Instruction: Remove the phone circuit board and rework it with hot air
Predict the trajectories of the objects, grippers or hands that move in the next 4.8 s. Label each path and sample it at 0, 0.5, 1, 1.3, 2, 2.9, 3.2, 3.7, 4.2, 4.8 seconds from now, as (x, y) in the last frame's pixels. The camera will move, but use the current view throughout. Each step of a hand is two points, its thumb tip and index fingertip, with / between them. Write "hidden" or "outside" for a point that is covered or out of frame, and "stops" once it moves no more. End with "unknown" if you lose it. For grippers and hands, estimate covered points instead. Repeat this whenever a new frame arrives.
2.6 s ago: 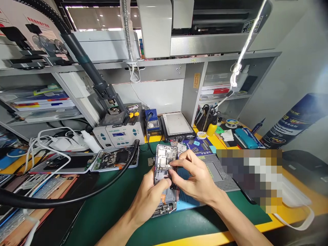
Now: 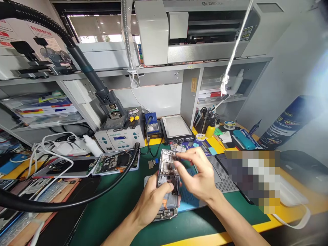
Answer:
opened phone with exposed circuit board: (168, 184) (167, 184) (166, 183) (166, 184) (166, 183) (163, 179) (161, 178) (162, 177) (158, 177) (161, 178)
left hand: (174, 182)/(174, 182) (175, 181)/(176, 184) (174, 180)/(176, 181) (174, 180)/(175, 180) (174, 179)/(175, 180) (150, 162)/(161, 156) (151, 160)/(164, 156) (156, 167)/(172, 168) unknown
right hand: (176, 164)/(174, 158) (167, 156)/(165, 152) (167, 155)/(163, 151) (167, 155)/(163, 151) (166, 155)/(164, 151) (160, 178)/(155, 169) (160, 181)/(152, 174) (182, 155)/(175, 155) (169, 169)/(163, 163) (170, 170)/(167, 168)

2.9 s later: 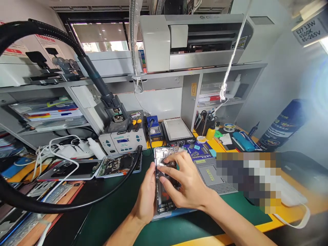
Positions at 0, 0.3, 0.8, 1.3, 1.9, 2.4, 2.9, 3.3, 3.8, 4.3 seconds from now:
opened phone with exposed circuit board: (166, 180) (165, 179) (165, 179) (162, 178) (165, 179) (163, 180) (163, 180) (161, 178) (145, 167) (149, 169)
metal tweezers: hidden hidden hidden hidden hidden hidden hidden (208, 113) (210, 116) (197, 151)
left hand: (154, 163)/(164, 158) (155, 162)/(167, 158) (160, 169)/(175, 170) unknown
right hand: (164, 179)/(159, 170) (164, 182)/(156, 175) (185, 156)/(178, 156) (173, 170)/(167, 164) (173, 171)/(171, 169) (172, 172)/(170, 167) (211, 109)/(215, 106) (206, 115)/(209, 111) (202, 123)/(204, 119) (194, 158)/(193, 152)

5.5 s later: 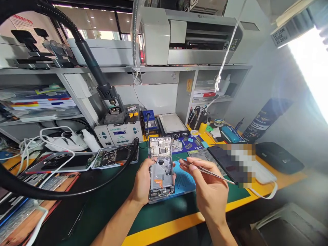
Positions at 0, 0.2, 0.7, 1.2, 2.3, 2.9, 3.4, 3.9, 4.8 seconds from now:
opened phone with exposed circuit board: (161, 168) (162, 169) (162, 169) (162, 169) (163, 169) (163, 170) (164, 171) (164, 172) (164, 175)
metal tweezers: (209, 172) (206, 174) (201, 176) (197, 178) (209, 173) (210, 176) (211, 179) (214, 175) (219, 186)
left hand: (159, 159)/(171, 156) (159, 161)/(167, 158) (159, 161)/(165, 159) (161, 160)/(169, 156) (160, 161)/(172, 162) (159, 160)/(174, 163) (160, 161)/(176, 161) (162, 162)/(178, 166) (161, 163)/(177, 174)
right hand: (193, 165)/(192, 164) (191, 167)/(191, 165) (186, 169)/(185, 165) (184, 172)/(181, 170) (194, 167)/(192, 166) (193, 170)/(192, 167) (195, 172)/(193, 167) (193, 173)/(191, 164) (197, 181)/(195, 178)

